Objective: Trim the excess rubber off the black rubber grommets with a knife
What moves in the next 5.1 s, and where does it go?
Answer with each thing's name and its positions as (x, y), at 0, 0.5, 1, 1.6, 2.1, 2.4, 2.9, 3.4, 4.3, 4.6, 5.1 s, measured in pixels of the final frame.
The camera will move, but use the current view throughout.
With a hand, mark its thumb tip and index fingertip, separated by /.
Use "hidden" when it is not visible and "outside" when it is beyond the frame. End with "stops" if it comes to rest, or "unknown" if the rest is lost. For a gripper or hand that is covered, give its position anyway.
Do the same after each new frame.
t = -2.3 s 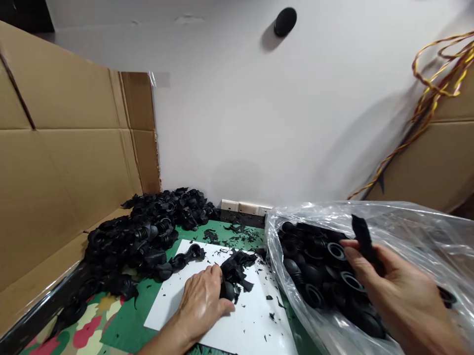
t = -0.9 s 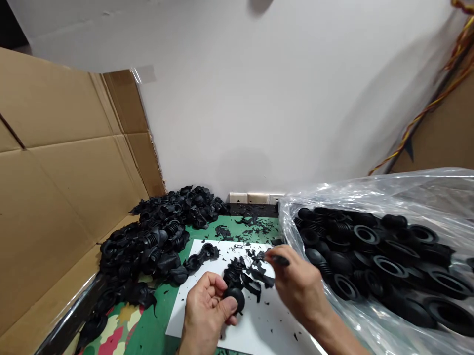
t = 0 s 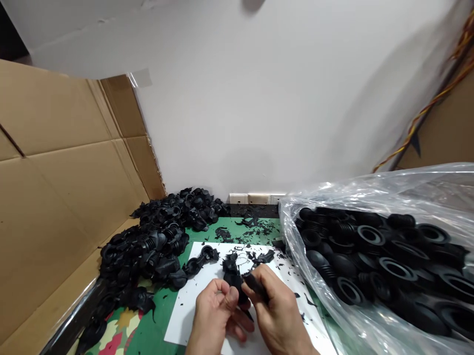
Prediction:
black-handled trimming knife: (253, 284) (257, 282) (257, 287) (270, 266) (246, 290) (257, 289) (274, 270) (287, 256) (274, 272) (272, 273) (264, 279)
black ribbed rubber grommet: (237, 294) (236, 295) (233, 293) (228, 294) (228, 295) (228, 294) (202, 280) (201, 282) (230, 293) (232, 294) (221, 282)
cluster of black grommets joined by ragged rubber: (231, 268) (233, 271) (233, 272) (233, 276) (232, 274) (232, 276) (223, 283) (219, 296) (246, 305) (248, 309) (240, 299)
left hand: (239, 284)/(231, 298) (238, 308)/(234, 284) (240, 297)/(240, 281) (231, 306)/(222, 286) (234, 309)/(232, 285) (233, 297)/(225, 286) (203, 279)/(201, 275) (198, 278)/(203, 269) (230, 288)/(233, 287) (232, 289)/(235, 289) (224, 277)/(223, 274)
right hand: (248, 281)/(254, 300) (243, 281)/(249, 298) (243, 285)/(245, 301) (260, 264)/(255, 265) (231, 289)/(233, 306) (240, 283)/(251, 306) unknown

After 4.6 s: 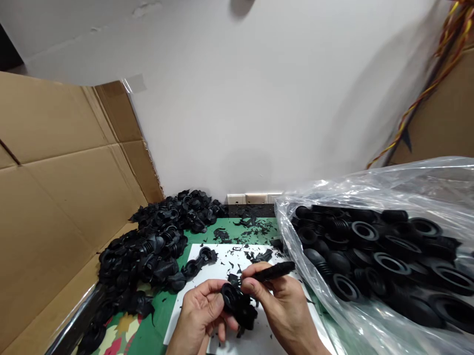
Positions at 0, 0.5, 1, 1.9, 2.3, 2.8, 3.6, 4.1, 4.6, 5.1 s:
black-handled trimming knife: (268, 273) (260, 280) (284, 259) (242, 286) (244, 286) (262, 271) (266, 269) (250, 297) (246, 297) (269, 270)
black ribbed rubber grommet: (230, 296) (219, 284) (213, 280) (229, 288) (228, 291) (178, 301) (206, 295) (218, 292) (226, 296) (219, 301)
cluster of black grommets joined by ragged rubber: (244, 310) (238, 300) (238, 290) (236, 283) (235, 278) (239, 282) (237, 287) stops
left hand: (229, 290)/(232, 290) (221, 278)/(221, 276) (211, 271)/(213, 270) (229, 283)/(229, 287) (231, 287)/(231, 291) (191, 288)/(184, 307) (197, 275)/(213, 281) (211, 276)/(221, 288) (223, 282)/(225, 304) (214, 284)/(221, 290)
right hand: (245, 278)/(245, 278) (248, 283)/(245, 301) (266, 258)/(260, 266) (236, 290)/(231, 282) (235, 286)/(244, 300) (249, 273)/(256, 286) (249, 269)/(248, 267) (235, 289)/(235, 305) (244, 295)/(235, 303) (260, 275)/(263, 282)

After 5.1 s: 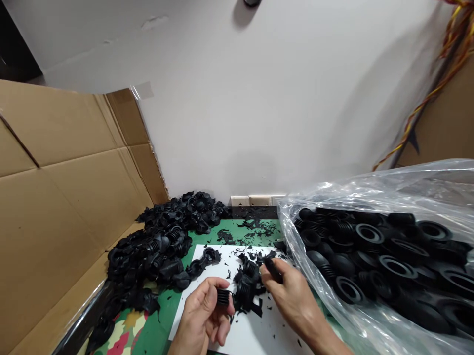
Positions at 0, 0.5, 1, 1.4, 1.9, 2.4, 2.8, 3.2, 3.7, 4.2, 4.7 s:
black-handled trimming knife: (272, 269) (270, 277) (272, 283) (268, 290) (272, 287) (279, 285) (275, 285) (270, 287) (265, 290) (265, 289) (265, 286)
black ribbed rubber grommet: (222, 298) (218, 296) (211, 294) (210, 300) (215, 304) (219, 301) (222, 299) (226, 300) (235, 295) stops
left hand: (217, 281)/(225, 288) (215, 294)/(217, 282) (207, 286)/(214, 279) (208, 287)/(210, 293) (213, 288)/(215, 294) (212, 286)/(217, 291) (215, 286)/(220, 295) (220, 287)/(222, 294) (242, 306)/(237, 288) (241, 309)/(242, 290) (238, 295)/(238, 291)
right hand: (263, 274)/(266, 281) (268, 275)/(263, 269) (270, 282)/(262, 277) (270, 287)/(256, 274) (270, 285)/(262, 275) (260, 273)/(270, 291) (254, 276)/(266, 296) (251, 282)/(257, 293) (238, 290)/(250, 305) (239, 288)/(252, 301) (244, 281)/(253, 295)

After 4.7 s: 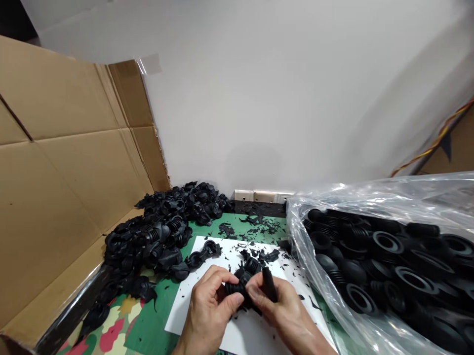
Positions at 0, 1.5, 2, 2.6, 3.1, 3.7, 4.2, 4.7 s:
black-handled trimming knife: (269, 285) (284, 310) (308, 264) (283, 282) (294, 290) (279, 273) (251, 291) (262, 277)
black ribbed rubber grommet: (235, 290) (233, 293) (232, 296) (232, 294) (234, 300) (232, 291) (230, 286) (240, 294)
left hand: (239, 291)/(239, 287) (234, 293)/(238, 290) (238, 300)/(240, 297) (237, 297)/(239, 296) (239, 301)/(241, 297) (239, 297)/(235, 288) (239, 295)/(230, 281) (245, 309)/(248, 285)
right hand: (248, 278)/(255, 293) (254, 301)/(248, 308) (281, 260)/(278, 261) (261, 287)/(258, 285) (272, 275)/(266, 281) (259, 277)/(257, 281) (236, 297)/(244, 312) (246, 283)/(253, 301)

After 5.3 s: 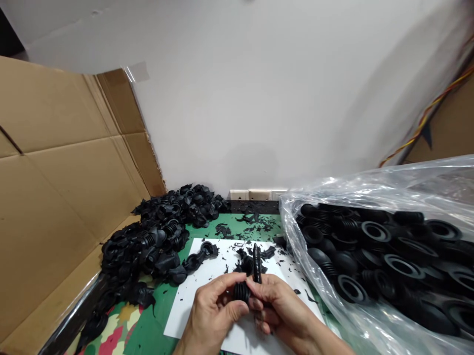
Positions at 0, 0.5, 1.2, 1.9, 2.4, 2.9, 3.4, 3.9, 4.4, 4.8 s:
black-handled trimming knife: (257, 271) (259, 276) (259, 274) (279, 269) (277, 282) (281, 285) (288, 267) (257, 273) (270, 269) (276, 276)
black ribbed rubber grommet: (241, 292) (235, 290) (232, 289) (225, 288) (224, 290) (228, 294) (224, 289) stops
left hand: (248, 304)/(246, 279) (239, 299)/(239, 278) (235, 293)/(235, 281) (227, 286)/(230, 292) (229, 287)/(232, 295) (232, 292)/(235, 297) (228, 287)/(230, 291) (229, 289)/(233, 282) (226, 284)/(230, 288) (227, 286)/(232, 290)
right hand: (243, 273)/(257, 299) (242, 281)/(253, 300) (239, 279)/(257, 298) (258, 271)/(250, 265) (247, 285)/(247, 283) (253, 274)/(252, 281) (267, 264)/(261, 273) (235, 284)/(241, 296) (245, 275)/(246, 283) (248, 279)/(246, 276)

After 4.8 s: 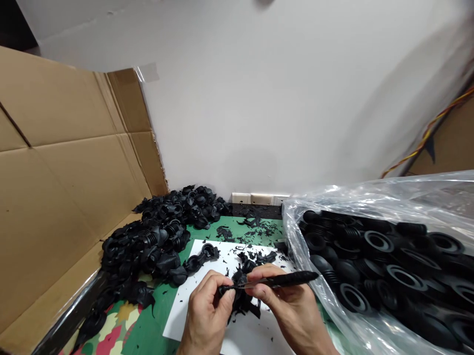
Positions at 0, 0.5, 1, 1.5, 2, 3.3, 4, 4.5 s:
black-handled trimming knife: (280, 280) (278, 279) (297, 260) (274, 257) (294, 269) (291, 283) (302, 263) (254, 280)
black ribbed rubber grommet: (225, 291) (227, 291) (230, 292) (232, 279) (229, 290) (231, 291) (233, 301) (233, 295)
left hand: (229, 288)/(234, 292) (230, 288)/(236, 293) (232, 291)/(235, 292) (238, 285)/(237, 273) (234, 291)/(237, 285) (237, 287)/(241, 290) (239, 301)/(241, 297) (237, 297)/(239, 293)
right hand: (251, 282)/(250, 279) (250, 284)/(249, 281) (272, 257)/(267, 263) (260, 265)/(250, 266) (266, 275)/(263, 279) (262, 289)/(257, 285) (287, 255)/(281, 271) (243, 291)/(250, 303)

